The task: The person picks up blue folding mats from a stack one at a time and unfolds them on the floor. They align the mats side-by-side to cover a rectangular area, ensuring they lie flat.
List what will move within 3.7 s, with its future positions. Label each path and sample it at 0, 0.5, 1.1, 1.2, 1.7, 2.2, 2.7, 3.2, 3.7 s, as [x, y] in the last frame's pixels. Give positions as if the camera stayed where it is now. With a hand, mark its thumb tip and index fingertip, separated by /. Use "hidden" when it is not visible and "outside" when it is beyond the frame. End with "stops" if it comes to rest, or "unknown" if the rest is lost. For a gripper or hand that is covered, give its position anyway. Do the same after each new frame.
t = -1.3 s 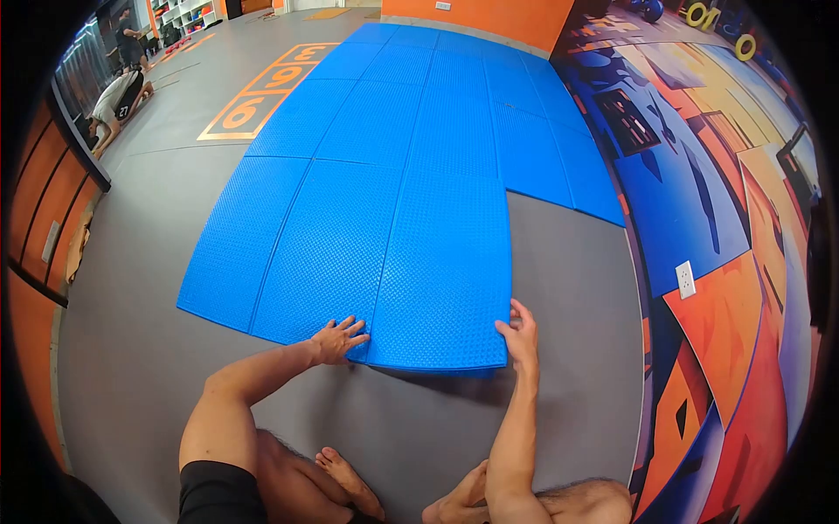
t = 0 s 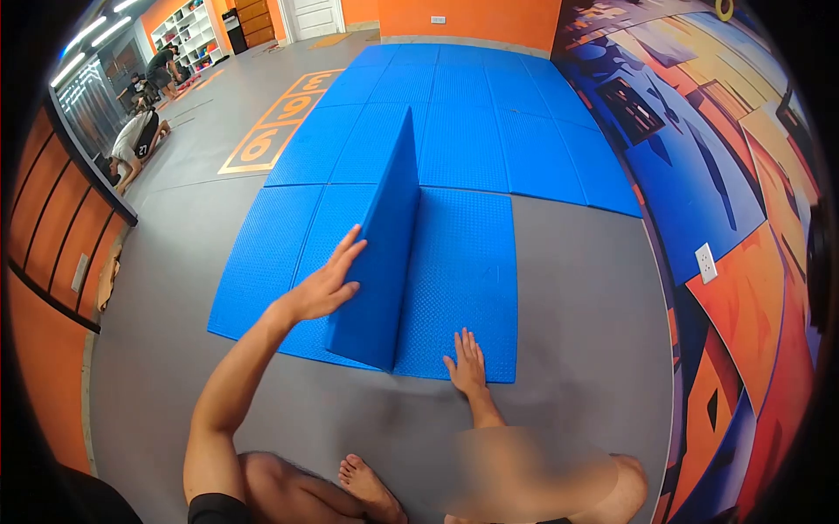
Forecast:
blue folding mat: [383, 269] [423, 275] [454, 269] [458, 269] [462, 281] [456, 282] [460, 279] [463, 275] [475, 216]
left hand: [356, 288]/[366, 242] [391, 299]/[399, 255] [485, 328]/[483, 288] [495, 334]/[493, 293] [448, 359]/[445, 319] unknown
right hand: [443, 355]/[460, 331] [505, 375]/[530, 339] [576, 381]/[597, 368] [568, 374]/[587, 363] [560, 370]/[590, 357] [577, 361]/[598, 350] [582, 354]/[602, 343] [565, 359]/[594, 345] [528, 351]/[549, 326]

